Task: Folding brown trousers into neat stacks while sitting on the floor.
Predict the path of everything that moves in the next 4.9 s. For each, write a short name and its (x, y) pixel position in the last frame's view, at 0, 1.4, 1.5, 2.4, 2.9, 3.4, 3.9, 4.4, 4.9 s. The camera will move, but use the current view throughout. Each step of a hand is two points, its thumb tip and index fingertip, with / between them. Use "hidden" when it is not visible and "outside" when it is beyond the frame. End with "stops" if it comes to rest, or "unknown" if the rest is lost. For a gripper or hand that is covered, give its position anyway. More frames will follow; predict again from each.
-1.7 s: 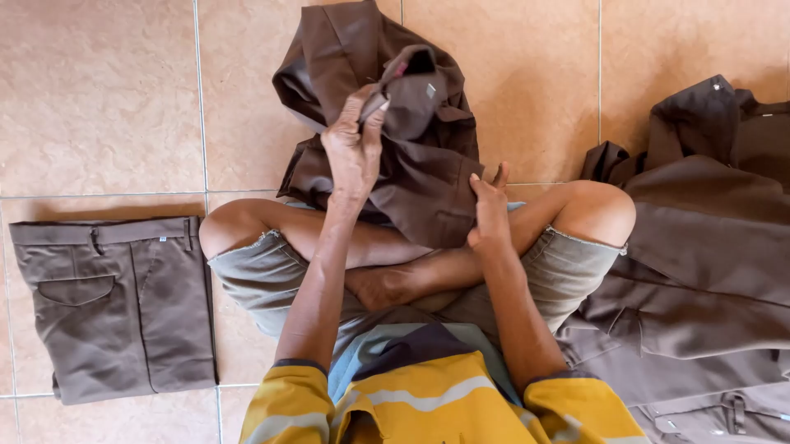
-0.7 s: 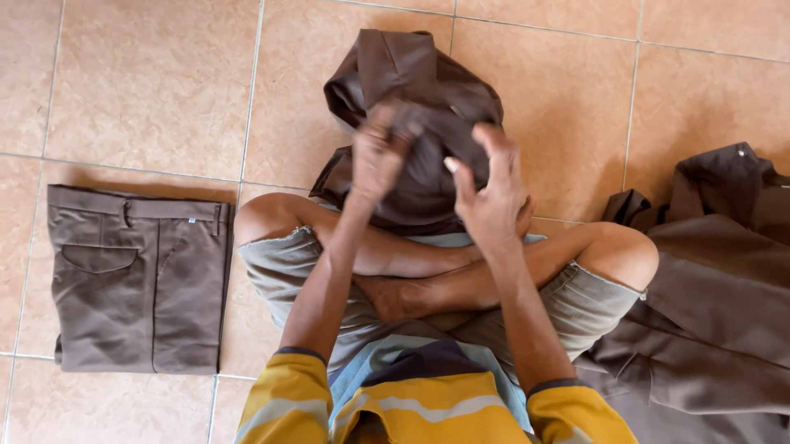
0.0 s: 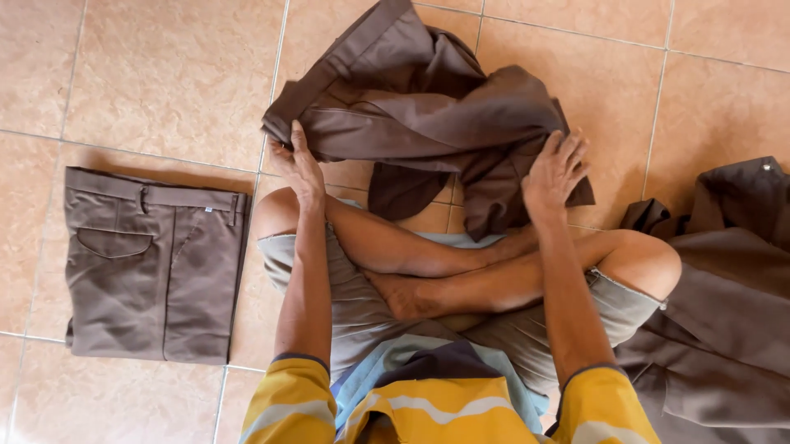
brown trousers: (426, 121) (472, 116) (472, 116) (468, 124) (467, 126) (463, 125) (469, 125) (462, 129) (471, 118)
left hand: (292, 121)/(291, 125) (284, 131)/(281, 135) (284, 132)/(280, 136) (253, 148)/(247, 166) (248, 145)/(242, 158) (248, 141)/(248, 152) (248, 146)/(263, 149) (245, 141)/(252, 151) (250, 146)/(259, 153)
right hand: (540, 177)/(559, 134) (484, 186)/(486, 184) (486, 184)/(487, 184) (635, 173)/(633, 165) (491, 187)/(500, 171) (477, 165)/(494, 138) (537, 156)/(539, 146) (503, 209)/(508, 199) (569, 157)/(567, 151)

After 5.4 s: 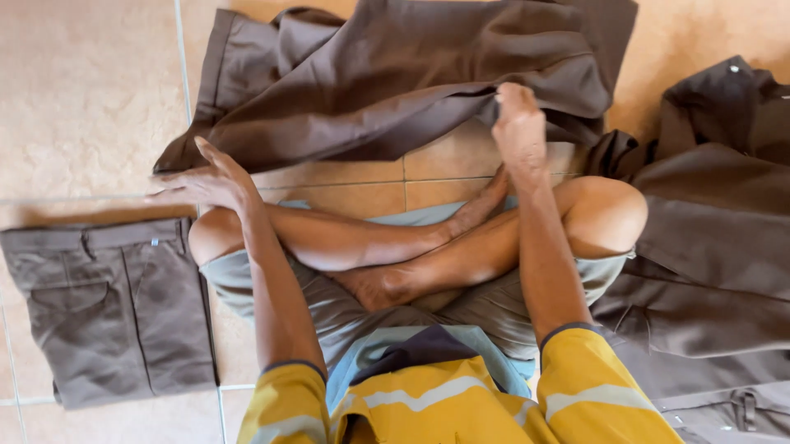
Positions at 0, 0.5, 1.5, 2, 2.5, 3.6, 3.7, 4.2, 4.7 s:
brown trousers: (407, 76) (416, 78) (289, 6) (356, 103) (321, 101) stops
left hand: (198, 136)/(164, 172) (453, 92)/(461, 78) (146, 2)/outside (268, 168)/(257, 157) (320, 160)/(313, 132) (341, 166)/(327, 132) stops
right hand: (504, 110)/(498, 92) (480, 95)/(474, 87) (569, 10)/outside (482, 157)/(471, 149) (496, 112)/(500, 112) (491, 100)/(501, 104) (462, 100)/(482, 86) (477, 111)/(491, 116) (472, 108)/(489, 113)

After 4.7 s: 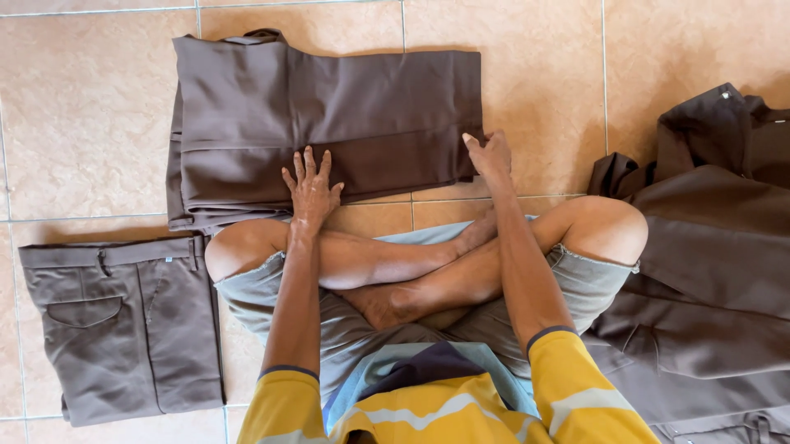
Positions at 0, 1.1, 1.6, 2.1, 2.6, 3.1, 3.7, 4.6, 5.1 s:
brown trousers: (321, 127) (336, 127) (341, 128) (340, 126) (308, 133) (296, 129) (379, 127) (353, 122) (354, 127)
left hand: (340, 187)/(326, 153) (358, 205)/(355, 196) (358, 193)/(358, 193) (356, 200)/(360, 197) (374, 210)/(375, 183) (380, 207)/(372, 196) (382, 193)/(378, 172) (376, 201)/(386, 181) (370, 179)/(359, 165)
right hand: (467, 136)/(484, 140) (512, 120)/(516, 132) (514, 126)/(518, 134) (510, 135)/(517, 130) (420, 119)/(426, 112) (427, 138)/(442, 135) (502, 137)/(526, 125) (441, 118)/(435, 109) (526, 126)/(541, 127)

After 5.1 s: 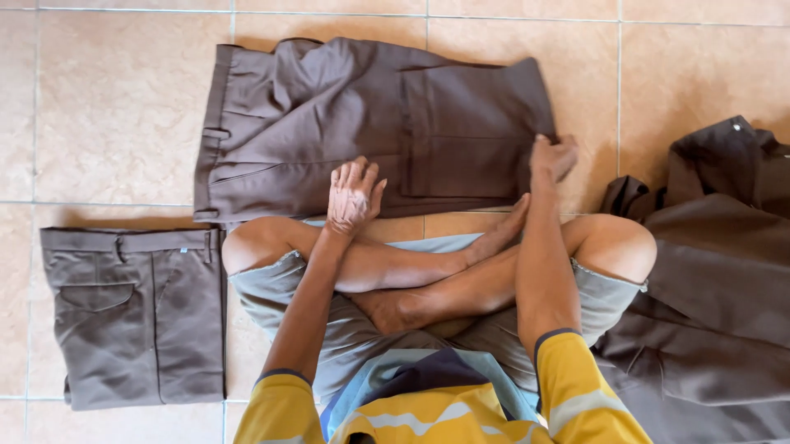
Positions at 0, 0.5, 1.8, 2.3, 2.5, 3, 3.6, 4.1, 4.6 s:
left hand: (387, 182)/(377, 168) (363, 178)/(330, 147) (294, 85)/(274, 54) (263, 78)/(252, 69) (305, 79)/(279, 68) (329, 90)/(276, 64) (401, 158)/(372, 147) (397, 183)/(390, 181) (401, 183)/(394, 182)
right hand: (539, 136)/(554, 138) (415, 191)/(441, 150) (402, 187)/(437, 153) (401, 189)/(436, 155) (401, 188)/(437, 153) (401, 187)/(437, 152) (497, 131)/(505, 123) (534, 125)/(551, 130) (539, 155)/(556, 158)

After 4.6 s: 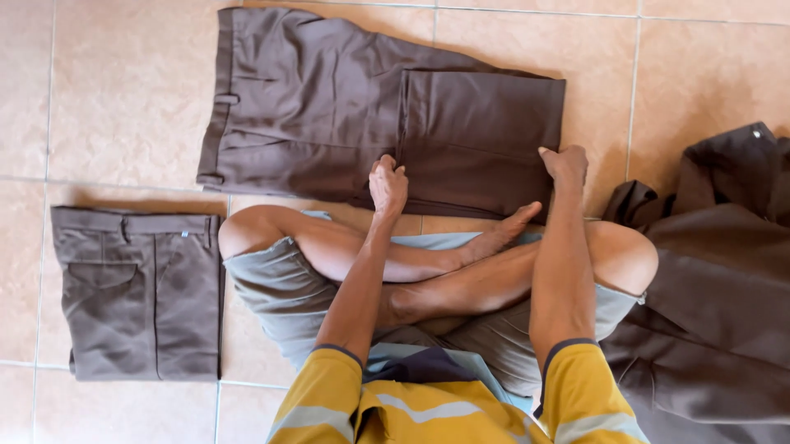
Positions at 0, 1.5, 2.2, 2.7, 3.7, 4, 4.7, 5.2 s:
brown trousers: (377, 121) (372, 127) (371, 129) (374, 123) (380, 128) (384, 128) (402, 134) (398, 133)
left hand: (403, 169)/(396, 168) (393, 199)/(393, 192) (414, 180)/(395, 177) (402, 170)/(395, 170) (444, 212)/(446, 197) (449, 206)/(451, 202) (356, 171)/(334, 167) (342, 170)/(331, 168)
right hand: (543, 152)/(561, 157) (441, 197)/(444, 200) (443, 198)/(442, 194) (549, 148)/(569, 148) (386, 93)/(390, 84) (458, 148)/(475, 146) (486, 173)/(496, 180) (487, 175)/(493, 182)

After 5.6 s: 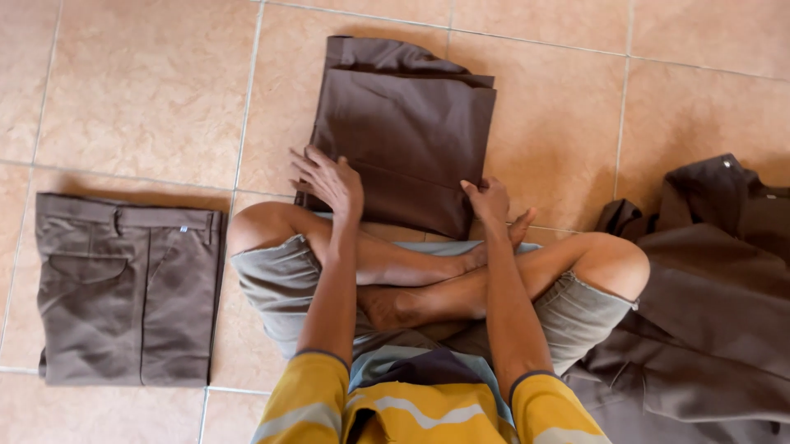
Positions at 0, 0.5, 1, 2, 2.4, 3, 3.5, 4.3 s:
brown trousers: (399, 136) (404, 141) (399, 141) (400, 140) (404, 136) (403, 139) (393, 41) (407, 123)
left hand: (346, 162)/(311, 149) (468, 216)/(438, 175) (462, 215)/(432, 175) (459, 214)/(431, 179) (352, 163)/(336, 153) (332, 148)/(319, 137) (419, 74)/(411, 76) (370, 170)/(367, 157)
right hand: (464, 183)/(478, 182) (505, 132)/(501, 123) (486, 95)/(483, 94) (464, 144)/(487, 125) (439, 175)/(469, 156) (442, 165)/(466, 155) (449, 37)/(410, 35) (457, 173)/(477, 165)

